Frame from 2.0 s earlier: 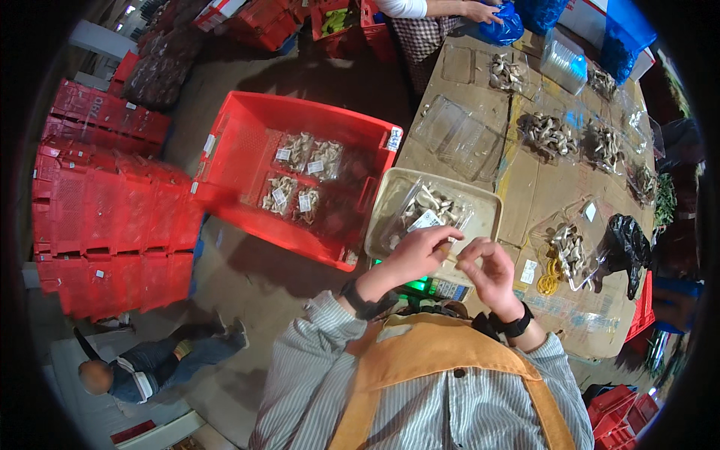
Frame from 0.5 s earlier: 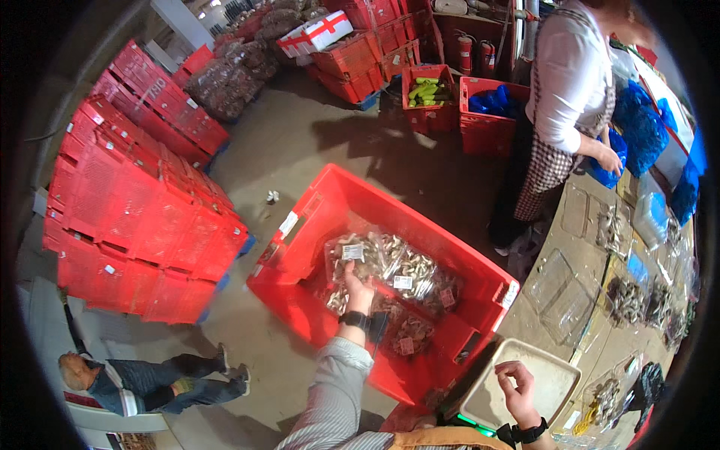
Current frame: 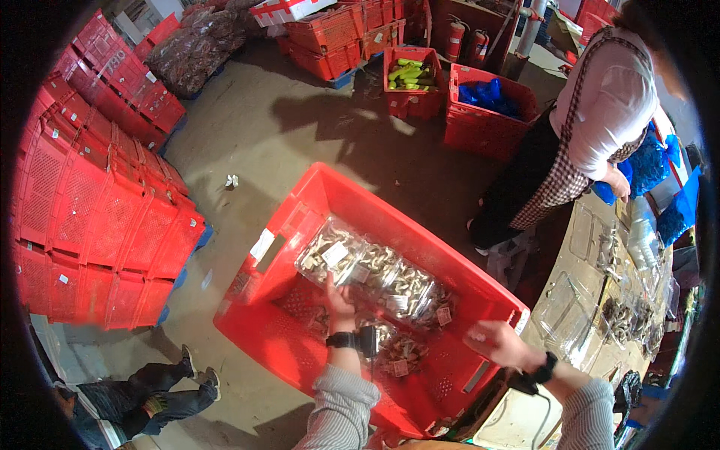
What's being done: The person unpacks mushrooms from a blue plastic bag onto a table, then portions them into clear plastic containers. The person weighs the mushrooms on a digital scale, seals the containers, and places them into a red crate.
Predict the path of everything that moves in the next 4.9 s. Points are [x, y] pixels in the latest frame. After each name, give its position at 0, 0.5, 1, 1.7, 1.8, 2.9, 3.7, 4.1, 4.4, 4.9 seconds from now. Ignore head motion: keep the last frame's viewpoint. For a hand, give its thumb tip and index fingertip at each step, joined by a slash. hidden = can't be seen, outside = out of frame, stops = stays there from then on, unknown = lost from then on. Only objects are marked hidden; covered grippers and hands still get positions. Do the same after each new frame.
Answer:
clear clamshell container of mushrooms: [616, 319] [616, 319] [616, 319] [616, 319] [616, 319] [616, 319] [616, 319] [612, 314] [637, 351] [540, 424]
left hand: [327, 277]/[327, 275] [317, 266]/[307, 262] [321, 256]/[320, 252] [342, 268]/[324, 255] [343, 270]/[325, 255] [340, 355]/[341, 338] [489, 414]/[489, 402] [463, 428]/[463, 419] [480, 418]/[482, 410] [499, 433]/[503, 411]
right hand: [472, 346]/[469, 339] [360, 267]/[365, 239] [367, 279]/[372, 252] [345, 268]/[345, 247] [346, 269]/[347, 247] [602, 369]/[604, 356] [605, 358]/[601, 352] [615, 326]/[612, 326] [621, 376]/[618, 376] [533, 434]/[530, 436]

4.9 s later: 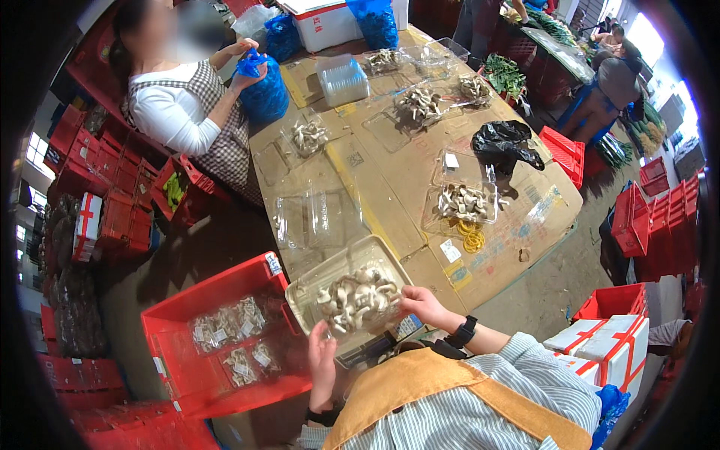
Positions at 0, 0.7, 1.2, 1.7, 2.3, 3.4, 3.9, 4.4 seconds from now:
small handful of mushrooms: hidden hidden [461, 196] [442, 204] hidden hidden hidden hidden
left hand: [330, 338]/[321, 321] [294, 352]/[295, 344] [293, 356]/[295, 348] [290, 356]/[293, 348] [298, 340]/[301, 334] [346, 297]/[336, 292] [341, 294]/[334, 292] [334, 301]/[328, 301]
right hand: [399, 300]/[402, 303] [463, 209]/[465, 189] [466, 204]/[465, 190] [442, 216]/[440, 204] [406, 255]/[403, 244] [397, 264]/[392, 258] [411, 268]/[400, 266] [389, 285]/[382, 278]

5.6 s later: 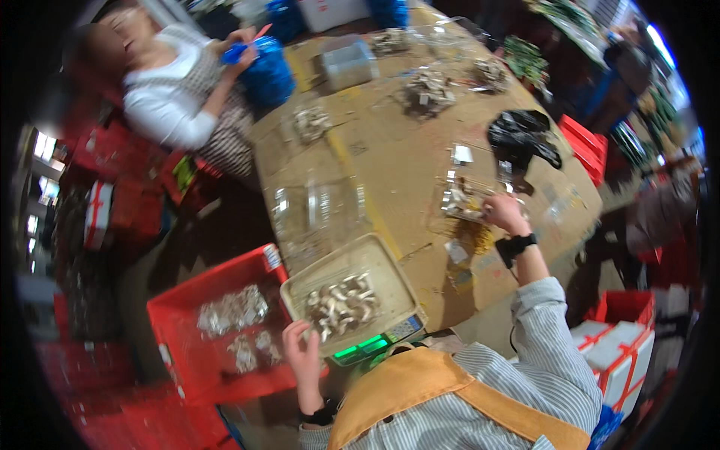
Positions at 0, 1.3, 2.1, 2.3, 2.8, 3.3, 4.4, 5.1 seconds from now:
single pale mushroom: hidden hidden hidden hidden hidden hidden [471, 204] [352, 288]
left hand: [315, 335]/[308, 328] [312, 355]/[303, 355] [299, 345]/[293, 341] [307, 338]/[301, 333] [298, 346]/[293, 341] [303, 335]/[294, 328] [327, 331]/[322, 329] [303, 339]/[299, 336]
right hand: [488, 217]/[490, 210] [501, 194]/[489, 183] [470, 197]/[471, 188] [399, 265]/[393, 248] [475, 213]/[476, 207] [467, 223]/[468, 217] [474, 209]/[478, 204] [364, 287]/[360, 280]

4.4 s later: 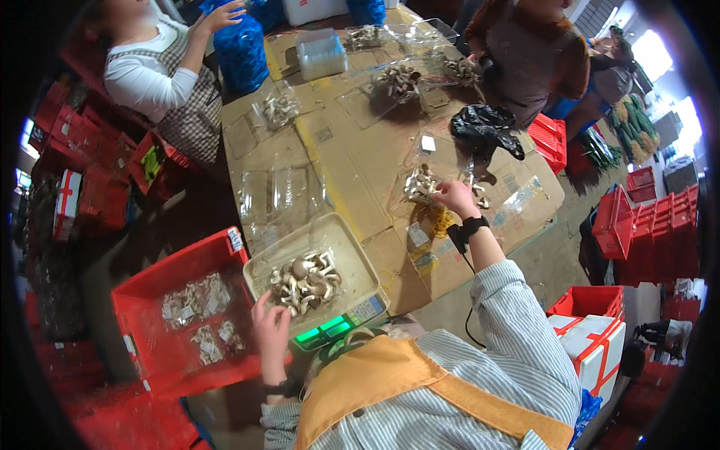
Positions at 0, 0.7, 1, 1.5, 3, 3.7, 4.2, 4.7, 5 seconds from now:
clear clamshell container of mushrooms: [304, 282] [304, 282] [304, 282] [306, 286] [302, 275] [302, 275] [309, 281] [299, 294] [306, 322]
single pale mushroom: [433, 192] [314, 267] hidden hidden hidden hidden hidden hidden hidden
yellow rubber band: hidden hidden hidden hidden hidden [312, 314] [318, 264] [313, 297] [310, 317]
left hand: [289, 314]/[284, 311] [265, 322]/[261, 319] [250, 335]/[248, 333] [250, 305]/[259, 294] [313, 309]/[312, 297] [301, 297]/[300, 297] [296, 249]/[281, 266] [271, 268]/[290, 267] [269, 320]/[282, 303]
right hand: [436, 197]/[440, 192] [326, 266]/[321, 259] [348, 215]/[347, 209] [343, 265]/[339, 264] [358, 282]/[361, 277] [332, 321]/[341, 322] [355, 271]/[366, 265] [341, 280]/[348, 278] [336, 309]/[341, 308]

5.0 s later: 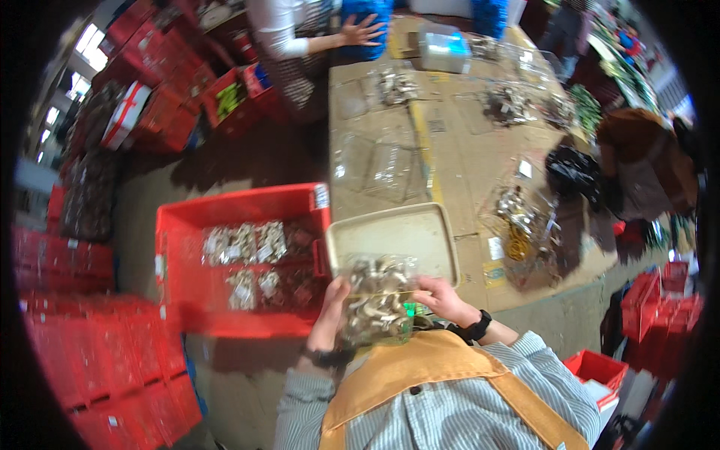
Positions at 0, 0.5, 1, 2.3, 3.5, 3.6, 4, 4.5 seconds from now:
clear clamshell container of mushrooms: [378, 298] [436, 262] [471, 183] stops
open labeled clamshell of spare mushrooms: [516, 209] [516, 209] [516, 209] [478, 210] [363, 283] [362, 283] [328, 271] [304, 282]
clear clamshell container of mushrooms: [509, 103] [509, 103] [509, 103] [509, 103] [509, 110] [509, 114] [511, 148] [393, 273]
left hand: [340, 286]/[352, 273] [383, 297]/[382, 267] [351, 270]/[354, 266] [371, 268]/[371, 262] [338, 307]/[320, 283] [336, 306]/[319, 282] [303, 294]/[294, 275] [282, 313]/[276, 296]
right hand: [411, 295]/[413, 294] [456, 256]/[453, 236] [482, 191]/[493, 176] [523, 221]/[521, 213] [515, 129]/[511, 130] [518, 132]/[513, 134] [537, 174]/[533, 180] [420, 240]/[427, 242]

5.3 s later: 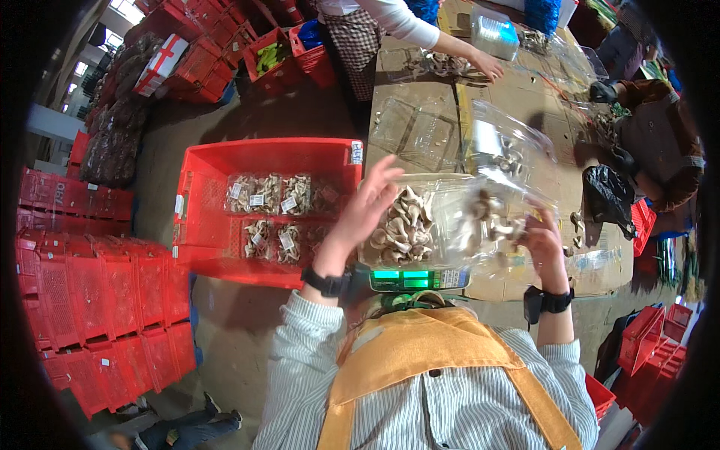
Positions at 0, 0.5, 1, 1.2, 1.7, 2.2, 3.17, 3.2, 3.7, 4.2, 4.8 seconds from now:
open labeled clamshell of spare mushrooms: [495, 223] [535, 236] [542, 235] stops
left hand: [393, 191]/[394, 164] [379, 194]/[376, 191] [377, 246]/[366, 238] [406, 254]/[396, 210] [404, 243]/[403, 210] [370, 251]/[352, 218] [411, 251]/[405, 218] [411, 247]/[404, 213] [412, 250]/[397, 207] [337, 220]/[331, 202] [375, 260]/[376, 257]
right hand: [535, 231]/[528, 203] [559, 256]/[571, 250] [447, 262]/[448, 235] [430, 257]/[425, 217] [425, 244]/[419, 221] [537, 222]/[543, 219] [423, 241]/[414, 217] [423, 241]/[415, 216] [412, 243]/[411, 210] [447, 174]/[444, 165] [455, 241]/[452, 229]

